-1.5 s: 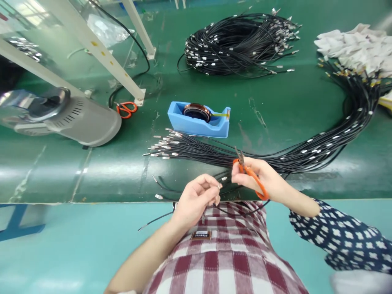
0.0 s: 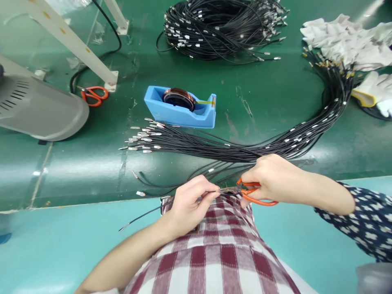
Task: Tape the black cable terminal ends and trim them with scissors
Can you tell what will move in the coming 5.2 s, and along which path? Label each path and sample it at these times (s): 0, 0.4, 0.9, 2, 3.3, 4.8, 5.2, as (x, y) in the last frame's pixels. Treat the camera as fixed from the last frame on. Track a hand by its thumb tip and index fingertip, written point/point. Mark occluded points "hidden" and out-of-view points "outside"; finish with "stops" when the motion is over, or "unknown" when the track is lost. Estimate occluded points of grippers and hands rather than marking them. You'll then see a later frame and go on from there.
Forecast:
orange-handled scissors: (247, 192) (247, 193) (247, 196) (250, 201) (246, 201) (231, 158) (219, 146)
black cable with metal terminal: (216, 191) (217, 194) (217, 197) (218, 201) (217, 202) (188, 186) hidden
left hand: (216, 192)/(220, 193) (216, 195)/(221, 196) (215, 198)/(221, 198) (215, 200)/(221, 202) (214, 202)/(218, 203) (157, 185)/(167, 187) (176, 167)/(181, 171)
right hand: (251, 186)/(263, 189) (245, 194)/(262, 193) (247, 190)/(260, 194) (249, 198)/(267, 199) (244, 200)/(260, 197) (218, 162)/(220, 162) (213, 149)/(218, 148)

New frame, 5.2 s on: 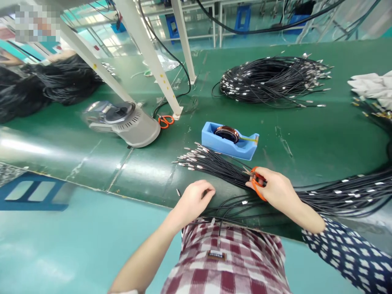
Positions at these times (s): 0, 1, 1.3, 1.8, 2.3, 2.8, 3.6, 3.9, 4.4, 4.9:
orange-handled scissors: (255, 180) (280, 198) (272, 198) (278, 219) (281, 230) (280, 233) (278, 224) (273, 205) (272, 204) (277, 222)
black cable with metal terminal: (242, 166) (238, 203) (241, 211) (245, 215) (248, 224) (248, 226) (247, 222) (247, 213) stops
left hand: (213, 190)/(216, 194) (239, 207)/(241, 208) (246, 214)/(248, 213) (247, 216)/(250, 218) (247, 223)/(252, 226) (247, 225)/(251, 228) (244, 220)/(249, 223) (245, 213)/(247, 219) (242, 210)/(249, 209) (241, 210)/(248, 214)
right hand: (249, 181)/(254, 181) (260, 209)/(264, 202) (252, 211)/(260, 203) (270, 226)/(292, 223) (286, 228)/(301, 233) (275, 236)/(299, 238) (267, 231)/(291, 234) (259, 221)/(263, 216) (255, 209)/(265, 212) (272, 221)/(288, 225)

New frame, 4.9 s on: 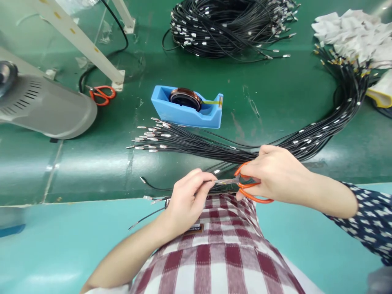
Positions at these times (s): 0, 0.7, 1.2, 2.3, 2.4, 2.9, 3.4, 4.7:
orange-handled scissors: (245, 182) (244, 189) (244, 186) (233, 158) (231, 161) (223, 145) (226, 154) (254, 186)
black cable with metal terminal: (216, 182) (216, 187) (216, 186) (187, 172) (190, 204) hidden hidden hidden
black cable with metal terminal: hidden hidden hidden hidden hidden (205, 140) (198, 153) (221, 189)
left hand: (210, 181)/(217, 183) (209, 184)/(217, 188) (211, 185)/(217, 189) (185, 172)/(194, 172) (177, 181)/(187, 199) (176, 178)/(181, 182) (162, 142)/(171, 146) (225, 188)/(231, 191)
right hand: (241, 183)/(255, 182) (237, 195)/(259, 192) (237, 192)/(255, 186) (219, 162)/(225, 169) (215, 165)/(224, 162) (219, 146)/(223, 146) (217, 158)/(226, 156) (258, 180)/(270, 184)

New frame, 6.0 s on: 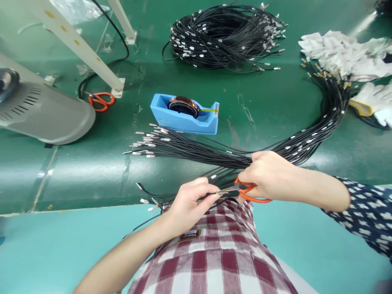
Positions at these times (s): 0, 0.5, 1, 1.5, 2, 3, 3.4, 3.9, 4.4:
orange-handled scissors: (244, 189) (241, 169) (254, 185) (254, 194) (249, 197) (224, 165) (216, 155) (235, 176) (236, 172)
black cable with metal terminal: (216, 194) (212, 179) (225, 192) (226, 195) (223, 197) (187, 212) hidden hidden hidden
black cable with metal terminal: hidden hidden hidden hidden hidden hidden (198, 146) (179, 187) (203, 178)
left hand: (218, 193)/(221, 196) (210, 179)/(218, 191) (221, 193)/(228, 193) (221, 196)/(226, 193) (214, 197)/(224, 194) (183, 227)/(191, 220) (183, 172)/(187, 174) (161, 153)/(170, 154) (198, 182)/(208, 182)
right hand: (243, 185)/(260, 188) (226, 180)/(233, 181) (247, 188)/(263, 186) (257, 187)/(270, 191) (246, 198)/(266, 200) unknown

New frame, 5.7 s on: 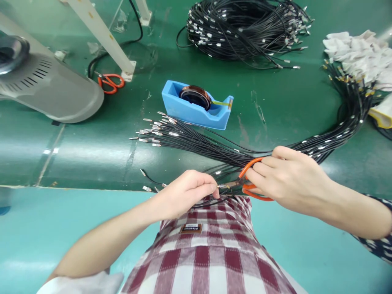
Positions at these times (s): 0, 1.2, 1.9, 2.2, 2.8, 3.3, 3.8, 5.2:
orange-handled scissors: (247, 183) (242, 166) (241, 180) (242, 184) (240, 187) (243, 186) (240, 186) (243, 187)
black cable with metal terminal: (219, 188) (214, 176) (208, 177) (209, 179) (210, 180) stops
left hand: (216, 186)/(219, 202) (218, 181)/(220, 180) (215, 179)/(213, 180) (216, 182)/(215, 181) (218, 185)/(215, 181) (218, 185)/(216, 183) stops
right hand: (254, 171)/(262, 184) (225, 178)/(233, 169) (233, 189)/(252, 181) (237, 187)/(252, 184) (235, 188)/(255, 189) (238, 186)/(253, 185) (235, 189)/(255, 188) (238, 191)/(257, 187)

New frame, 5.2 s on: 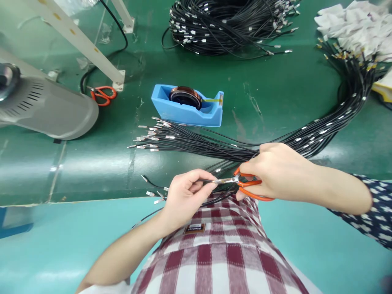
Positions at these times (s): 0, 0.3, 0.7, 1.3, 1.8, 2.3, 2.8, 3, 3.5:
orange-handled scissors: (243, 181) (244, 182) (244, 187) (243, 184) (244, 189) (242, 184) (242, 184) (242, 162) (228, 160)
black cable with metal terminal: (209, 180) (209, 180) (210, 181) (210, 181) (210, 183) (208, 182) (205, 178) (203, 172) (205, 174)
left hand: (215, 183)/(215, 184) (213, 182)/(214, 183) (215, 182)/(215, 184) (216, 183)/(216, 185) (218, 184)/(216, 186) (216, 184)/(215, 185) (212, 180)/(210, 180) (204, 172)/(205, 172) (198, 177)/(207, 171)
right hand: (238, 186)/(257, 180) (236, 188)/(258, 182) (235, 198)/(261, 191) (238, 188)/(258, 185) (233, 201)/(259, 195) (237, 187)/(256, 183) (229, 189)/(250, 191) (236, 150)/(235, 179) (209, 169)/(216, 169)

